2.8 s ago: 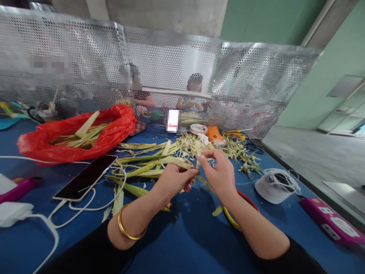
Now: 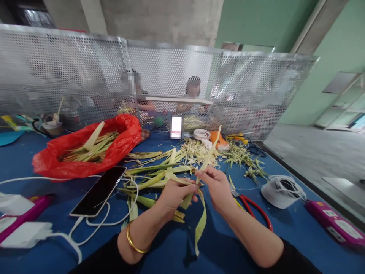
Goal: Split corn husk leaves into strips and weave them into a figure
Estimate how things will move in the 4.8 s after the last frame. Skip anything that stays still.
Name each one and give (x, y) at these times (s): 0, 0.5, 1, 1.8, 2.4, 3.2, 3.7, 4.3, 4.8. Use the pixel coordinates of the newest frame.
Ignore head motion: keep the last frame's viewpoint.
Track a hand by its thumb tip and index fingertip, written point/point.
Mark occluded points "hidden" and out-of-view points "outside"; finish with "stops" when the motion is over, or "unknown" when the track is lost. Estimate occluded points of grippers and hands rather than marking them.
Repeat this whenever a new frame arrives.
woven corn husk figure: (198, 185) (196, 184) (186, 177) (187, 177) (207, 162) (190, 177) (194, 187) (179, 184) (180, 181)
left hand: (201, 185)/(199, 187) (200, 181)/(199, 183) (192, 174)/(190, 168) (189, 174)/(188, 169) (161, 164)/(163, 160) (189, 172)/(191, 171) (203, 184)/(205, 191) (184, 171)/(189, 175) (188, 173)/(188, 175)
right hand: (196, 171)/(199, 178) (193, 174)/(195, 181) (186, 181)/(188, 182) (188, 179)/(191, 183) (214, 159)/(211, 162) (197, 174)/(195, 180) (193, 174)/(193, 185) (180, 209)/(176, 207) (178, 204)/(174, 202)

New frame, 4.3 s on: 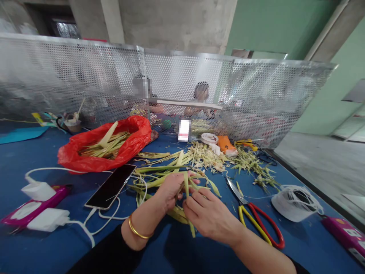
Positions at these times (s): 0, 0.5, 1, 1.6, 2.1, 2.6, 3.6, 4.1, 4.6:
woven corn husk figure: (187, 185) (188, 182) (197, 181) (201, 180) (192, 177) (199, 179) (195, 179) (201, 182) (197, 180)
left hand: (193, 173)/(197, 176) (197, 175)/(197, 176) (197, 173)/(201, 176) (204, 177)/(202, 172) (189, 172)/(190, 170) (203, 182)/(204, 179) (197, 173)/(196, 174) (205, 183)/(203, 194) unknown
right hand: (188, 210)/(183, 207) (186, 204)/(182, 202) (205, 178)/(205, 181) (206, 173)/(205, 178) (208, 179)/(194, 175) (207, 178)/(202, 180) (206, 176)/(203, 180) (204, 175)/(207, 184) (212, 176)/(202, 178)

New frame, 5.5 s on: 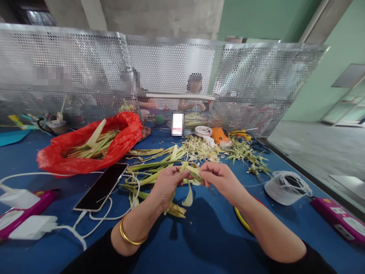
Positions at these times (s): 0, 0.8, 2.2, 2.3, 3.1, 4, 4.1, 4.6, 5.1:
woven corn husk figure: (190, 173) (192, 174) (207, 196) (206, 192) (195, 174) (195, 173) (195, 173) (195, 177) (185, 173)
left hand: (194, 171)/(191, 175) (196, 175)/(195, 177) (212, 204)/(211, 209) (212, 200)/(211, 205) (200, 174)/(195, 188) (197, 175)/(192, 187) (196, 175)/(192, 187) (198, 176)/(196, 188) (189, 166)/(190, 175)
right hand: (200, 172)/(202, 180) (201, 175)/(202, 181) (207, 156)/(208, 166) (205, 157)/(206, 166) (196, 167)/(195, 177) (199, 166)/(199, 178) (199, 167)/(200, 178) (199, 163)/(197, 173) (188, 177)/(191, 191)

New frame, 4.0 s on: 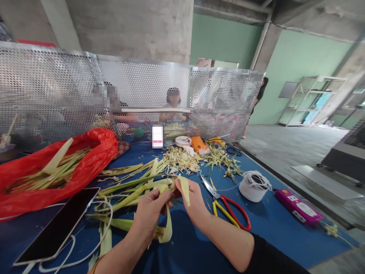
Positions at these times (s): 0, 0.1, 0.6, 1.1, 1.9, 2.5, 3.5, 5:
woven corn husk figure: (173, 188) (172, 188) (174, 193) (163, 190) (164, 185) (160, 186) (162, 181) (176, 196)
left hand: (174, 189)/(170, 204) (173, 190)/(170, 204) (175, 191)/(175, 204) (166, 182)/(168, 190) (170, 185)/(172, 183) (164, 180)/(166, 179) (167, 182)/(167, 178) (177, 191)/(175, 200)
right hand: (175, 180)/(176, 193) (175, 181)/(178, 193) (176, 177)/(176, 188) (165, 194)/(170, 208) (163, 201)/(164, 206) (165, 206)/(171, 214) (169, 189)/(172, 194) (172, 182)/(176, 191)

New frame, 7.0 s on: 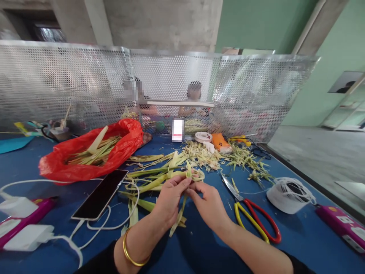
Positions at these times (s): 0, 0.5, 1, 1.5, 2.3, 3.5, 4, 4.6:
woven corn husk figure: (189, 180) (190, 180) (191, 181) (189, 179) (197, 191) (200, 188) (197, 184) (188, 177)
left hand: (196, 177)/(196, 175) (194, 177)/(196, 178) (194, 178)/(197, 178) (191, 178)/(193, 175) (196, 197)/(204, 201) (200, 181)/(205, 195) (203, 186)/(203, 193) (192, 175)/(193, 174)
right hand: (187, 189)/(186, 195) (188, 191)/(194, 201) (192, 187)/(199, 197) (190, 191)/(194, 201) (195, 182)/(195, 185) (207, 167)/(203, 166) (196, 178)/(198, 183) (188, 188)/(191, 192)

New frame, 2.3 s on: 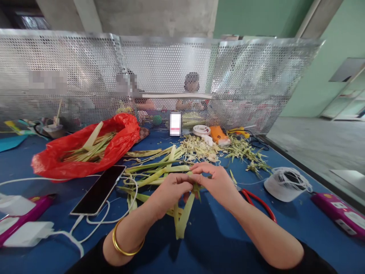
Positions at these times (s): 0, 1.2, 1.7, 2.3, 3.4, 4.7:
woven corn husk figure: (194, 184) (197, 181) (194, 177) (184, 171) (188, 176) (196, 179)
left hand: (192, 189)/(200, 193) (196, 174)/(202, 187) (199, 178)/(200, 185) (188, 168)/(190, 167) (193, 172)/(187, 177) (201, 179)/(197, 186)
right hand: (191, 175)/(191, 178) (203, 159)/(200, 159) (192, 171)/(194, 176) (185, 181)/(187, 185) (189, 178)/(197, 190) (203, 161)/(205, 153)

